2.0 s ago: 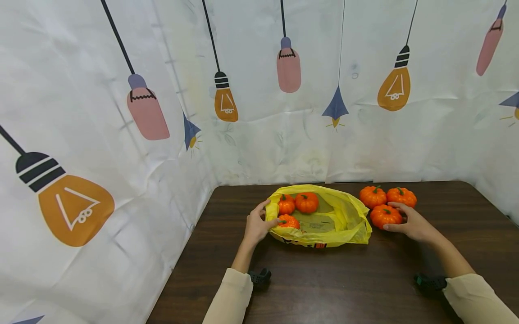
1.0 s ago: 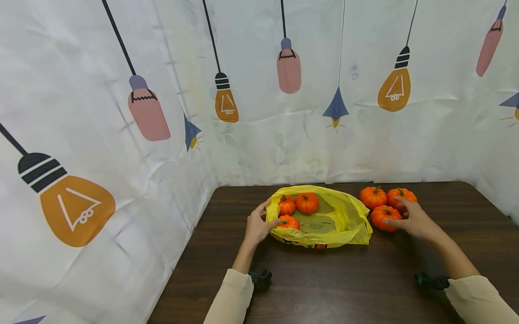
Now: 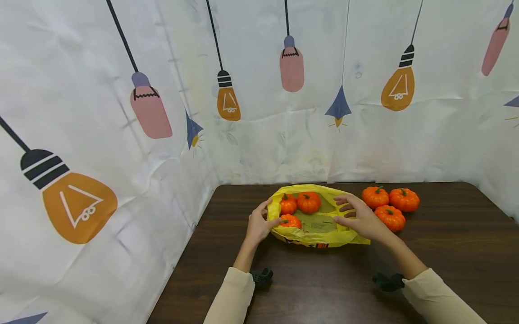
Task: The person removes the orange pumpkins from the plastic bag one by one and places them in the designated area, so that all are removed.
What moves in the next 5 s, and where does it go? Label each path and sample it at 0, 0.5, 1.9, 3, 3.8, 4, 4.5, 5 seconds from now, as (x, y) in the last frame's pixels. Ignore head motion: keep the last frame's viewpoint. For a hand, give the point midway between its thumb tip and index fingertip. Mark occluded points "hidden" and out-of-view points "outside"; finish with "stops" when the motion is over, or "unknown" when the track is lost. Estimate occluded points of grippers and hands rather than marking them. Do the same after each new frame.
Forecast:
small orange pumpkin: (308, 202) (308, 202) (313, 205) (323, 212) (343, 214) (352, 214) (373, 214) (394, 214)
right hand: (328, 210) (311, 212) (306, 203) (316, 213) (339, 214) (349, 214) (371, 214) (394, 213)

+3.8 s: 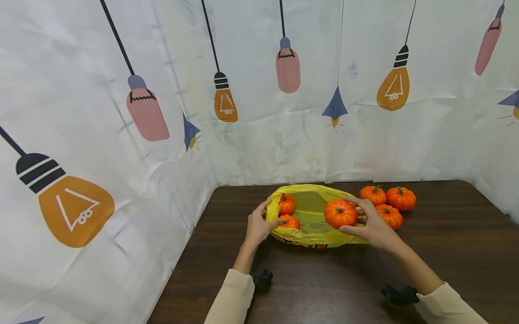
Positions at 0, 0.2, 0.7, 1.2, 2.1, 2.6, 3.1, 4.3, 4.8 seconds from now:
small orange pumpkin: (341, 213) (350, 214) (370, 213) (391, 213) (417, 211) (423, 212) (422, 217) (419, 218) (418, 218)
right hand: (337, 214) (346, 214) (369, 213) (391, 212) (417, 210) (422, 211) (422, 215) stops

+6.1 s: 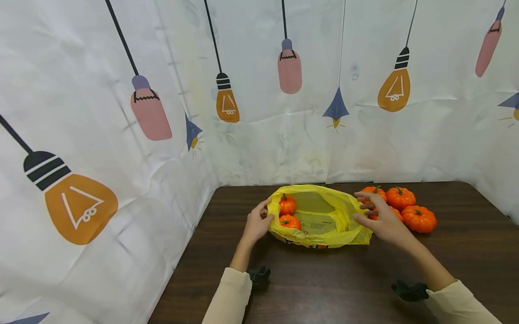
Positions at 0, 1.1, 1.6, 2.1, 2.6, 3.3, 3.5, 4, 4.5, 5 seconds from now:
small orange pumpkin: (289, 223) (289, 223) (289, 223) (291, 224) (291, 224) (298, 221) (301, 220) (309, 218) (319, 216) (332, 219)
right hand: (349, 206) (292, 221) (287, 224) (285, 226) (286, 226) (294, 223) (297, 222) (306, 219) (315, 216) (327, 219)

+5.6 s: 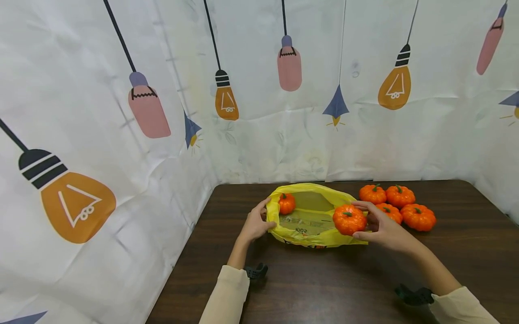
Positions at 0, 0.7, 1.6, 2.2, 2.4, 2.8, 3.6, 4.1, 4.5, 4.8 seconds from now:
small orange pumpkin: (349, 220) (378, 223) (396, 239) stops
right hand: (347, 220) (377, 224) (396, 238) (398, 239) (398, 240) (399, 240) (368, 210) (308, 215) (290, 210) (285, 205)

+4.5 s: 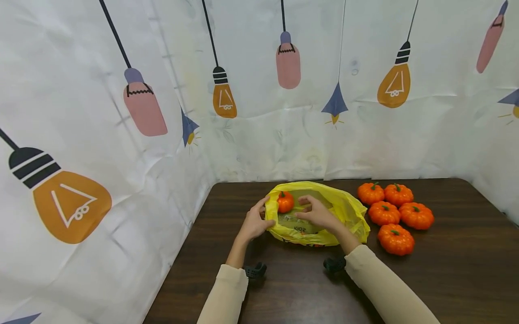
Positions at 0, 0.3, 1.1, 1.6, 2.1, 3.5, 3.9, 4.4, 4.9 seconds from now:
small orange pumpkin: (285, 202) (285, 202) (285, 201) (288, 203) (293, 207) (312, 210) (322, 211) (343, 211) (371, 214)
right hand: (289, 208) (284, 204) (277, 200) (280, 203) (287, 207) (308, 211) (317, 211) (341, 212) (371, 215)

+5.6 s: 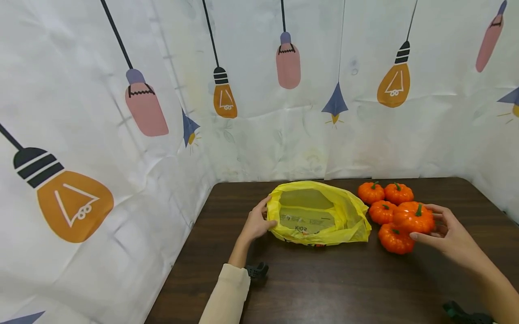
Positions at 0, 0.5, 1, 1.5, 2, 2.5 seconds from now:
small orange pumpkin: (414, 219) (430, 228) (435, 235) (432, 237) stops
right hand: (413, 220) (430, 227) (438, 234) (436, 236) stops

